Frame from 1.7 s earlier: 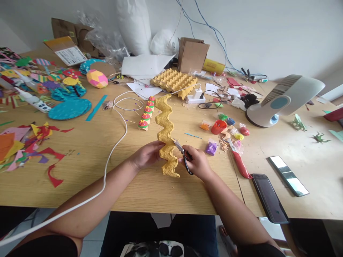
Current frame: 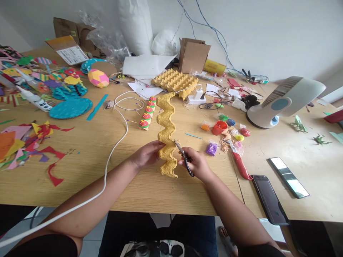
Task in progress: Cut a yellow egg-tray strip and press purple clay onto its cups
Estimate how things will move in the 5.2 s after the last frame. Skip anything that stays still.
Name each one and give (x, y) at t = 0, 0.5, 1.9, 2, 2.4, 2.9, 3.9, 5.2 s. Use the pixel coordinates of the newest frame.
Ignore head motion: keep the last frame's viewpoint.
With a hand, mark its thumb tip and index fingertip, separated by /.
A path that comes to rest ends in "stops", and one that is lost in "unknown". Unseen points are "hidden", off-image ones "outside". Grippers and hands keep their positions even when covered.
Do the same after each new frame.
yellow egg-tray strip: (167, 136) (168, 136) (185, 150) (185, 150) (183, 156) (180, 156) (168, 152) (151, 137)
black-handled scissors: (184, 156) (186, 155) (205, 152) (205, 152) (203, 152) (196, 148) (187, 153) (196, 159)
left hand: (165, 145)/(171, 143) (164, 144)/(170, 142) (173, 163)/(177, 157) (172, 160)/(177, 157) (174, 163)/(180, 161) (174, 157)/(179, 143) (163, 141)/(172, 136) (146, 126)/(154, 129)
right hand: (176, 162)/(179, 155) (177, 160)/(181, 155) (191, 152)/(188, 145) (191, 151)/(188, 144) (192, 151)/(192, 155) (186, 152)/(186, 144) (181, 154)/(182, 148) (199, 162)/(199, 159)

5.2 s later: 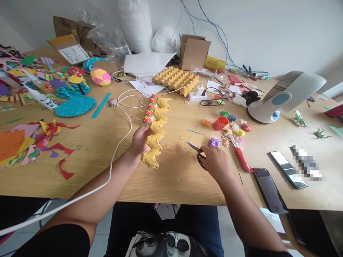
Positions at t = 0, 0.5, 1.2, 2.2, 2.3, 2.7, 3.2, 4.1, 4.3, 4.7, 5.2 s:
yellow egg-tray strip: (156, 133) (155, 132) (154, 133) (162, 138) (157, 136) (156, 133) (157, 136) (175, 147) (175, 148) (178, 148) (178, 148)
black-handled scissors: (199, 153) (230, 168) stops
left hand: (151, 121)/(158, 124) (151, 120)/(158, 125) (147, 117)/(161, 122) (158, 128)/(166, 125) (152, 123)/(162, 123) (150, 119)/(162, 123) (152, 120)/(164, 124) (175, 141)/(177, 136) (177, 141)/(177, 136) (171, 140)/(171, 133) (178, 158)/(181, 145)
right hand: (202, 157)/(202, 154) (195, 172)/(193, 160) (173, 144)/(179, 134) (171, 157)/(169, 143) (155, 180)/(151, 162) (168, 150)/(171, 139) (157, 136)/(159, 126) (208, 136)/(203, 131) (200, 132)/(201, 136) (194, 136)/(194, 138) (197, 134)/(196, 134)

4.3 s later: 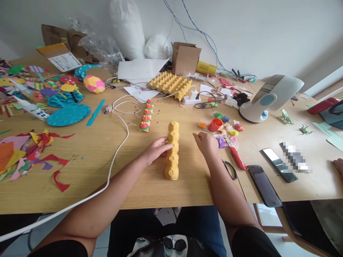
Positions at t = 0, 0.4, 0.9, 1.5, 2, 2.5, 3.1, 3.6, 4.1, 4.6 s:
bag of purple clay: (221, 142) (221, 142) (221, 142) (221, 142) (221, 142) (221, 142) (219, 141) (232, 135) (226, 135) (222, 136)
thin blue stick: (196, 135) (191, 139) hidden hidden hidden (208, 131) stops
left hand: (174, 144)/(174, 139) (168, 144)/(168, 136) (176, 161)/(178, 148) (175, 159)/(177, 153) (175, 158)/(178, 152) (173, 149)/(175, 149) (174, 152)/(178, 146) stops
right hand: (195, 134)/(197, 138) (190, 138)/(190, 140) (193, 136)/(192, 136) (192, 136)/(193, 139) (190, 138)/(190, 135) (230, 127)/(230, 125) (215, 142)/(225, 142) (232, 139)/(233, 130) (226, 139)/(228, 131) (221, 139)/(224, 131)

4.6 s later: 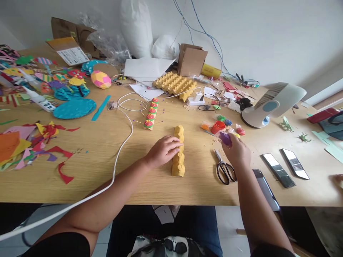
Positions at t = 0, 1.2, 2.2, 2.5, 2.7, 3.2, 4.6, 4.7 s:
bag of purple clay: (226, 139) (190, 139) (190, 138) (189, 138) (189, 138) (189, 137) (193, 136) (196, 138)
left hand: (178, 150)/(183, 149) (146, 117)/(144, 116) (147, 113)/(142, 113) (146, 113)/(142, 113) (146, 113)/(141, 113) (145, 113)/(141, 114) (140, 111)/(137, 111) (139, 111)/(136, 111)
right hand: (223, 142)/(227, 134) (187, 141)/(188, 137) (187, 140)/(188, 136) (187, 140)/(188, 136) (187, 140)/(188, 136) (187, 140)/(188, 136) (190, 138)/(192, 136) (193, 139)/(195, 136)

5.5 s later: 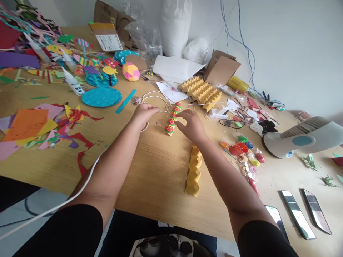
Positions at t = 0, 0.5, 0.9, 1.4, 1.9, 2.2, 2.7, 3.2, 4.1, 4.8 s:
left hand: (162, 110)/(159, 110) (163, 108)/(162, 109) (165, 109)/(164, 109) (165, 114)/(162, 113) (166, 117)/(163, 115) (166, 117)/(163, 116) stops
right hand: (175, 121)/(174, 117) (165, 116)/(165, 116) (167, 112)/(166, 113) (175, 124)/(171, 120) stops

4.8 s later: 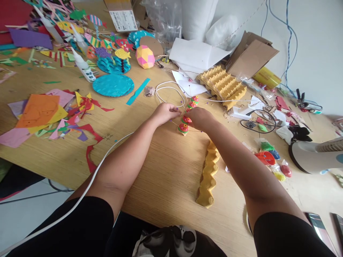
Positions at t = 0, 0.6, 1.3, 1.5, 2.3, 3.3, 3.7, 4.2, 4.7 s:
left hand: (182, 114)/(181, 113) (181, 116)/(181, 115) (179, 116)/(181, 109) (176, 108)/(176, 106) (177, 119)/(178, 115) (169, 94)/(167, 96) (237, 204)/(236, 204) (232, 202)/(246, 199) (225, 191)/(235, 183)
right hand: (188, 124)/(187, 120) (187, 123)/(186, 119) (191, 124)/(186, 116) (204, 119)/(202, 112) (242, 196)/(240, 194) (241, 192)/(239, 188) (235, 207)/(225, 204) (256, 198)/(251, 200) (269, 179)/(267, 184)

